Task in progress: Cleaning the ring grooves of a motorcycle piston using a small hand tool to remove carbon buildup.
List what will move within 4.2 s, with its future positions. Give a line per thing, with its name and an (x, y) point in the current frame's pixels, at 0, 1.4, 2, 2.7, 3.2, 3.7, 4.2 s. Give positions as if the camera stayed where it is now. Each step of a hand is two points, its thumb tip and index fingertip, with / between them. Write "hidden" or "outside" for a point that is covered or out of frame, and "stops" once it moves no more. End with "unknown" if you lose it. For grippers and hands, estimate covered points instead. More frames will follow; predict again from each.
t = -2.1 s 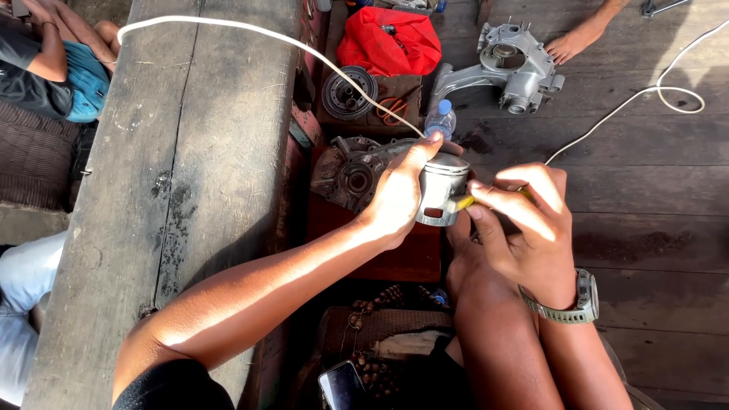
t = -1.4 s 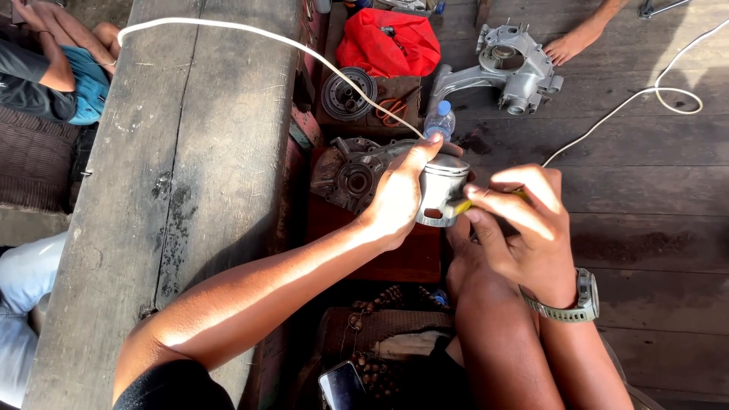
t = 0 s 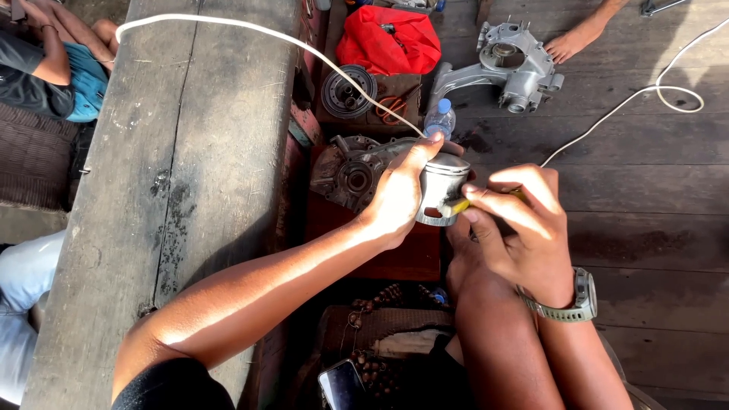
small yellow hand tool: (462, 206) (467, 202) (474, 192) (468, 199) (473, 195) (469, 198) (464, 203)
right hand: (464, 207)/(465, 189) (471, 203)/(471, 184) (480, 193)/(478, 177) (472, 201)/(473, 184) (479, 197)/(478, 180) (475, 200)/(473, 182) (473, 207)/(471, 191)

